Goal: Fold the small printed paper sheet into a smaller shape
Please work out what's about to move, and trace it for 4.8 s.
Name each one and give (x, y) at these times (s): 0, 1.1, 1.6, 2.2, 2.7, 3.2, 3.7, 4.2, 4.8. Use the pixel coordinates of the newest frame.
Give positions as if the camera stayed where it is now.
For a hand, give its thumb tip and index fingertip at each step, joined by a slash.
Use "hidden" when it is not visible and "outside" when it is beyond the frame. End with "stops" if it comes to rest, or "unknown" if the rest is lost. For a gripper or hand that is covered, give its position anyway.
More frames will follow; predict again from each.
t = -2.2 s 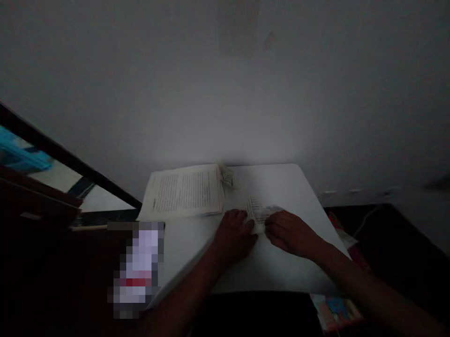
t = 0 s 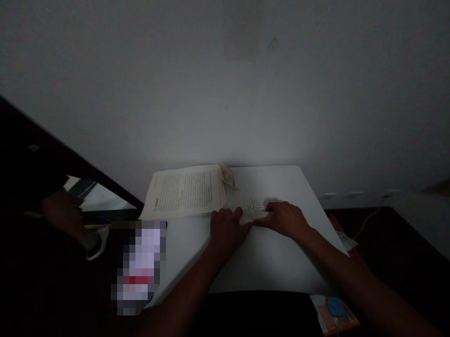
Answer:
small printed paper sheet: (253, 211) (254, 213) (256, 214) (259, 211) (257, 208) (257, 204) (256, 203) (254, 194) (258, 194)
left hand: (252, 224)/(240, 216) (230, 224)/(228, 219) (237, 227)/(238, 219) (252, 225)/(249, 216) (250, 216)/(250, 216) (257, 211)/(256, 208) (254, 196)/(253, 181) (252, 204)/(247, 182) (256, 213)/(250, 185)
right hand: (255, 222)/(267, 213) (283, 220)/(287, 216) (283, 222)/(280, 215) (268, 227)/(266, 212) (262, 221)/(265, 213) (258, 218)/(257, 209) (254, 197)/(255, 198) (257, 196)/(259, 199) (260, 191)/(263, 192)

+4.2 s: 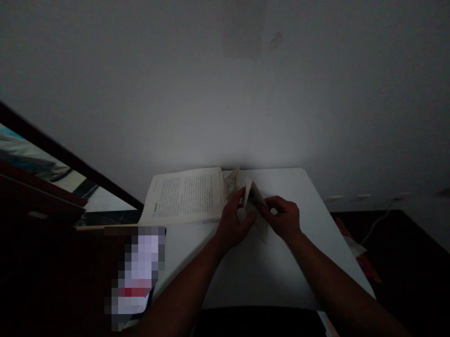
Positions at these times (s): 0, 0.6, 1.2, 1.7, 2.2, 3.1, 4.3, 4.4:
small printed paper sheet: (256, 202) (261, 202) (260, 200) (253, 193) (253, 201) (252, 206) stops
left hand: (254, 214)/(248, 189) (258, 224)/(251, 193) (250, 206)/(246, 196) (242, 196)/(240, 197) (250, 205)/(243, 192) (251, 212)/(250, 211) (252, 207)/(248, 216) (250, 206)/(248, 215)
right hand: (260, 205)/(261, 207) (263, 199)/(265, 200) (260, 202)/(263, 198) (281, 200)/(271, 195) (268, 200)/(271, 195) (265, 207)/(268, 203) (266, 205)/(265, 207) (267, 205)/(265, 206)

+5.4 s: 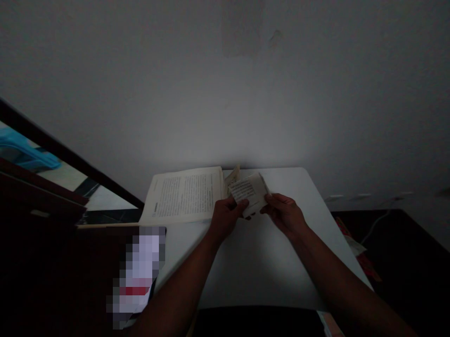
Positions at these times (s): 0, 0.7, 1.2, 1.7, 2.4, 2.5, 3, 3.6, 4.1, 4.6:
small printed paper sheet: (250, 194) (254, 211) (255, 202) (255, 202) (255, 200) (255, 200) (250, 201) (252, 202) (254, 205) (254, 206)
left hand: (249, 201)/(251, 204) (250, 213)/(249, 219) (244, 213)/(242, 200) (239, 207)/(238, 201) (240, 203)/(239, 202) (241, 205)/(240, 200) (248, 213)/(251, 204) (239, 201)/(239, 202) (241, 199)/(238, 202) (242, 199)/(229, 205)
right hand: (266, 197)/(263, 199) (266, 201)/(265, 198) (272, 200)/(270, 195) (272, 209)/(269, 202) (272, 207)/(268, 202) (273, 206)/(268, 201) (265, 211)/(264, 202) (268, 204)/(268, 203) (269, 199)/(271, 204) (268, 200)/(275, 206)

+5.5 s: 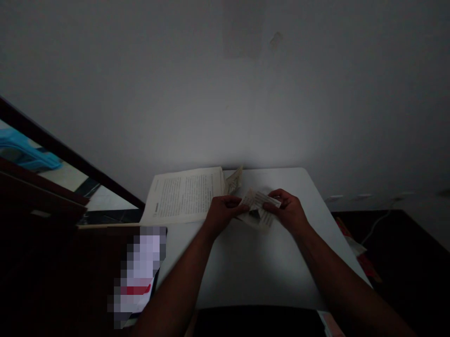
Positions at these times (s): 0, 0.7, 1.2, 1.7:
small printed paper sheet: (258, 208) (263, 221) (266, 218) (254, 198)
left hand: (251, 209)/(249, 203) (259, 216)/(259, 207) (258, 226)/(261, 215) (243, 207)/(244, 200)
right hand: (263, 208)/(268, 201) (263, 212)/(260, 196) (272, 208)/(272, 192) (273, 205)/(270, 196)

